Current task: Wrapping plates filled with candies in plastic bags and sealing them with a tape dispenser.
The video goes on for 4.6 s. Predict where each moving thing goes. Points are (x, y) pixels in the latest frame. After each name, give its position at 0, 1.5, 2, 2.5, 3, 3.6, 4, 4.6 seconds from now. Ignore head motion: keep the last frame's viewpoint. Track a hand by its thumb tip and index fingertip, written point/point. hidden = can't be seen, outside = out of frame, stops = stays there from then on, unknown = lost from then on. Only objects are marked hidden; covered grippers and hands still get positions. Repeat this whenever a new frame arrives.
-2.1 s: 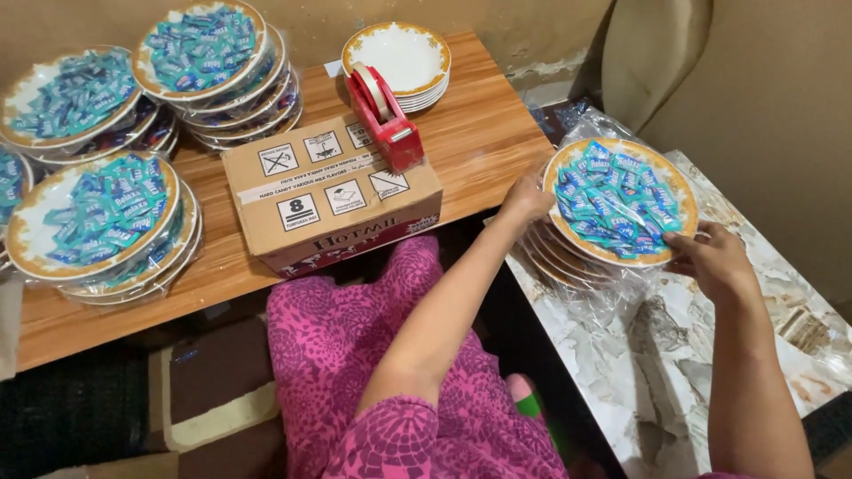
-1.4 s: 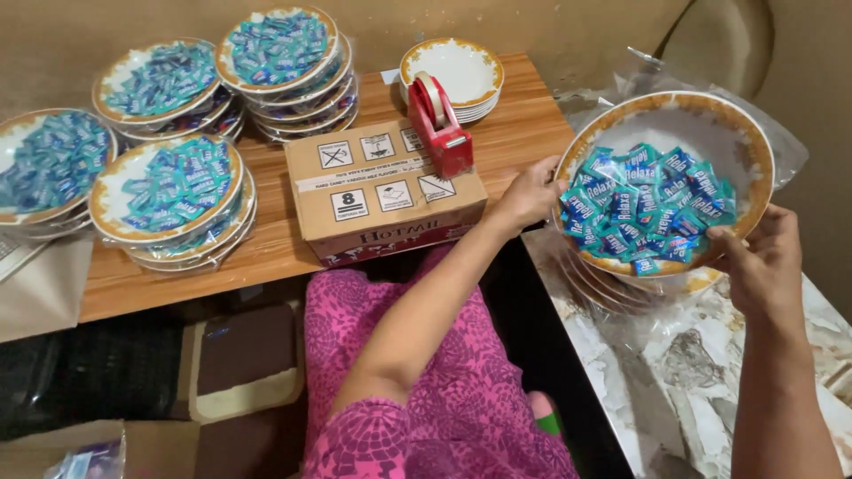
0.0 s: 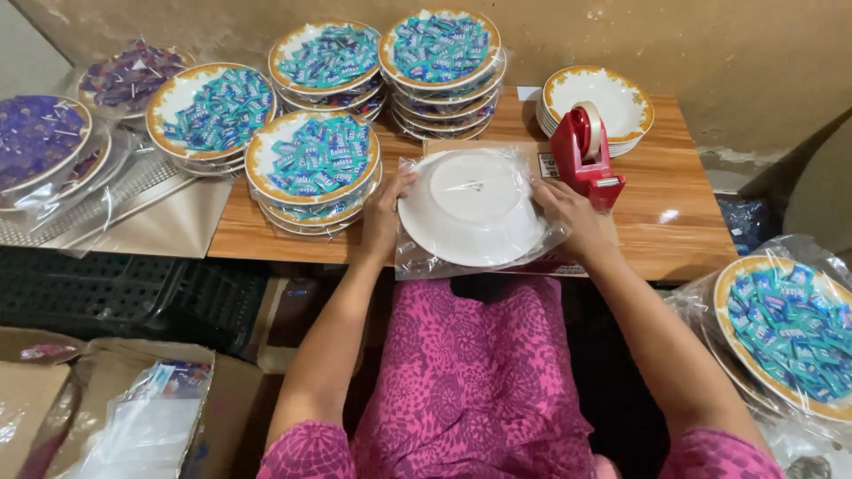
gold-rimmed plate of blue candies in a clear plastic bag: (474, 208) (481, 187) (478, 186) (459, 177) (462, 175) (475, 177) (482, 178) (474, 184)
left hand: (409, 193)/(417, 178) (404, 191)/(420, 180) (414, 176)/(406, 153) (411, 203)/(402, 178) (436, 223)/(438, 223) (530, 234)/(522, 237) (420, 176)/(392, 148) (441, 222)/(431, 196)
right hand: (530, 221)/(534, 200) (502, 248)/(513, 197) (517, 231)/(511, 196) (527, 193)/(511, 162) (501, 184)/(508, 176) (555, 155)/(550, 153) (517, 192)/(544, 172) (506, 182)/(527, 163)

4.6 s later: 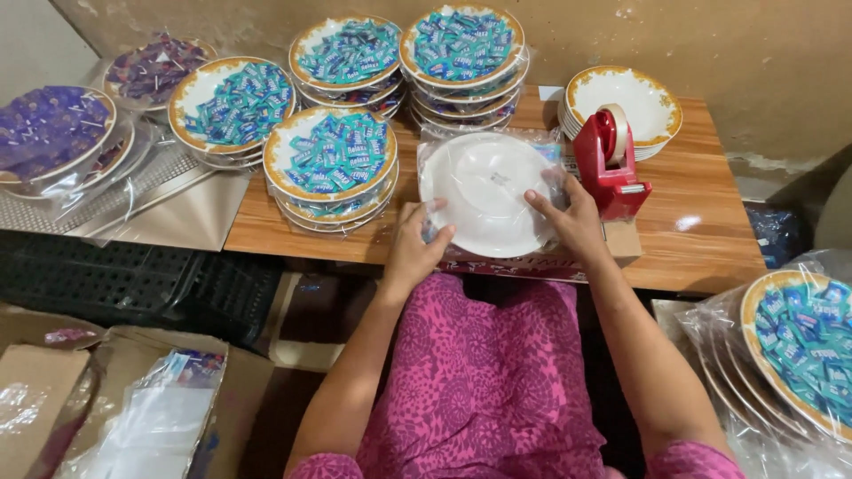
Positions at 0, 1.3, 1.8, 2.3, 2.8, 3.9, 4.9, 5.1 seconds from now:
gold-rimmed plate of blue candies in a clear plastic bag: (490, 193) (513, 205) (515, 217) (515, 217) (516, 217) (506, 205) stops
left hand: (454, 230)/(445, 203) (460, 304)/(464, 279) (481, 346)/(470, 310) (465, 333)/(465, 313) (446, 314)/(451, 309) (436, 320)/(448, 318) stops
right hand: (524, 192)/(545, 173) (605, 322)/(600, 297) (597, 349)/(613, 314) (618, 330)/(619, 319) (630, 329)/(628, 321) (463, 268)/(458, 248) (459, 239)/(456, 250) (465, 258)/(461, 252)

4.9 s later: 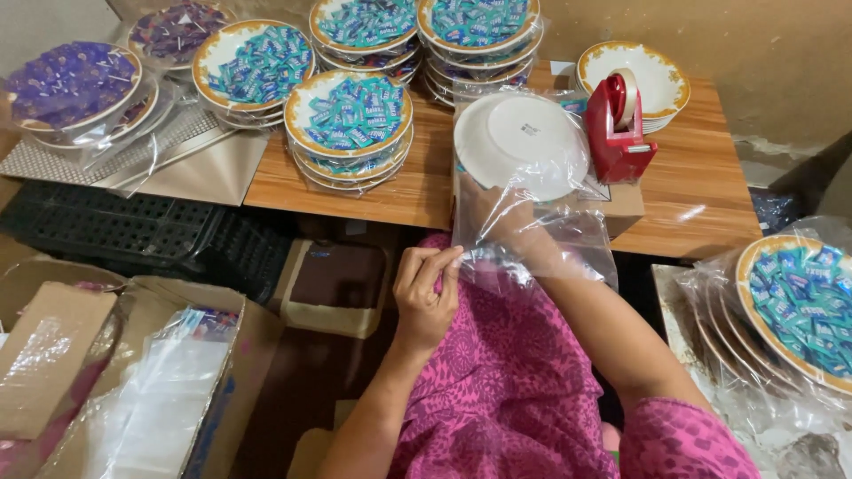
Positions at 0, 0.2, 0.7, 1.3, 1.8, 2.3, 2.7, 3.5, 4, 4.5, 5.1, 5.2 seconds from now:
left hand: (457, 255)/(465, 252) (454, 255)/(460, 250) (459, 257)/(464, 253) (453, 254)/(459, 249) (448, 255)/(454, 251) (450, 257)/(456, 252) (450, 258)/(455, 251) (451, 218)/(477, 172) (481, 208)/(481, 206) (475, 212)/(487, 206) (448, 257)/(466, 253) (462, 271)/(472, 245)
right hand: (473, 192)/(470, 205) (479, 210)/(475, 205) (467, 202)/(458, 193) (472, 199)/(475, 205) (510, 231)/(497, 214) (527, 245)/(535, 248) (544, 247)/(537, 237) (607, 247)/(606, 186) (571, 236)/(560, 207) (595, 241)/(580, 216) (626, 279)/(613, 262) (625, 279)/(613, 264)

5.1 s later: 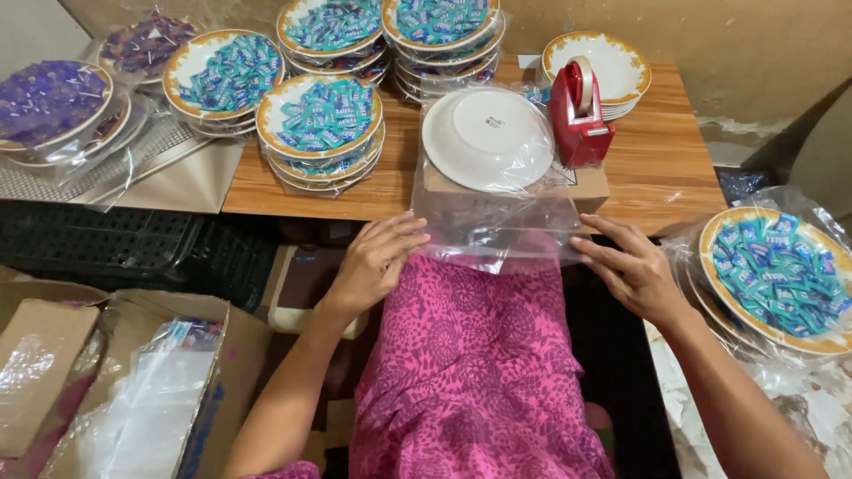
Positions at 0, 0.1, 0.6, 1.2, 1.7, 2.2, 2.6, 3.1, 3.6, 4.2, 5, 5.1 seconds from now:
left hand: (415, 247)/(432, 242) (428, 260)/(435, 234) (405, 246)/(416, 237) (511, 308)/(512, 230) (486, 259)/(502, 241) (476, 256)/(491, 239) (470, 231)/(472, 224) (460, 242)/(453, 219) (462, 243)/(457, 222) (481, 248)/(491, 236) (474, 210)/(485, 203) (476, 202)/(489, 197)
right hand: (586, 258)/(572, 242) (584, 257)/(572, 244) (580, 262)/(566, 248) (580, 263)/(570, 248) (563, 242)/(562, 194) (531, 199)/(519, 187) (540, 177)/(531, 156) (517, 174)/(521, 160) (508, 216)/(498, 181) (491, 204)/(482, 186) (510, 215)/(498, 187) (509, 215)/(503, 183)

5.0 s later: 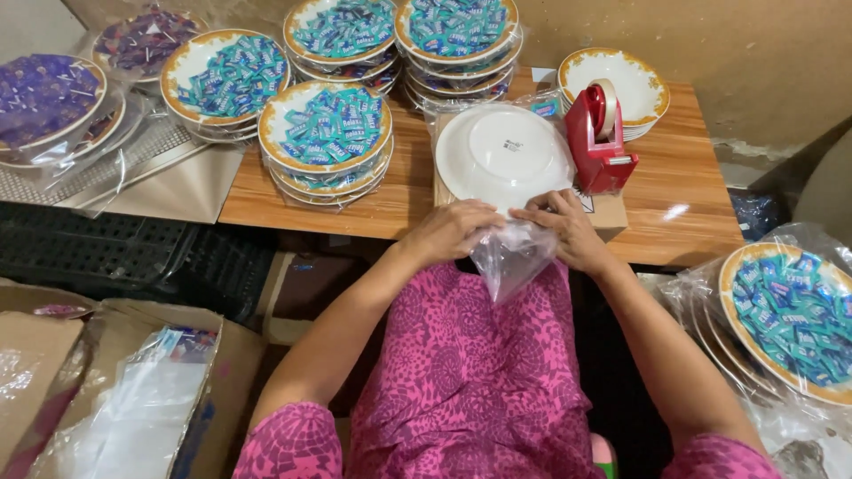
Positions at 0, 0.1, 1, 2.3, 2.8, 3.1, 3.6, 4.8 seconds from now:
left hand: (486, 234)/(498, 227) (489, 227)/(503, 222) (492, 188)/(497, 188) (506, 193)/(506, 176) (488, 217)/(500, 178) (509, 230)/(511, 185) (521, 215)/(515, 185) (520, 201)/(515, 192)
right hand: (525, 241)/(513, 211) (523, 240)/(518, 206) (521, 220)/(522, 224) (529, 214)/(515, 208) (538, 205)/(525, 206) (542, 208)/(529, 204) (547, 205)/(552, 174) (549, 180)/(553, 181)

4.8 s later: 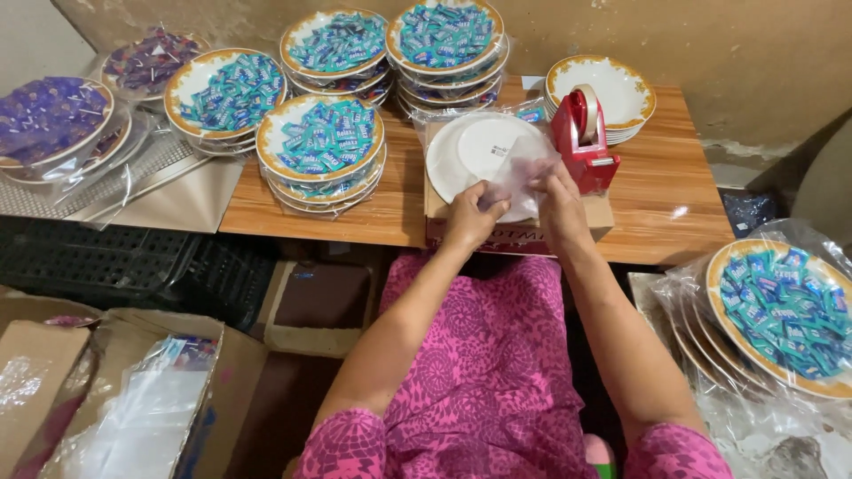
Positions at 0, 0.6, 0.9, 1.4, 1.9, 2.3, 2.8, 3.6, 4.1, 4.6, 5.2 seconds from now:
left hand: (509, 204)/(504, 195) (523, 170)/(513, 168) (515, 163)/(515, 178) (505, 161)/(519, 158) (511, 182)/(512, 178) (508, 173)/(504, 176) (499, 178)/(505, 166) (511, 200)/(512, 172) (509, 190)/(508, 185) (499, 179)/(505, 170) (503, 213)/(502, 189)
right hand: (534, 182)/(538, 183) (525, 170)/(528, 158) (546, 155)/(567, 144) (540, 165)/(540, 151) (534, 180)/(535, 169) (527, 176)/(522, 174) (531, 183)/(523, 170) (523, 188)/(525, 178) (536, 189)/(537, 183) (531, 186)/(529, 178) (527, 198)/(530, 195)

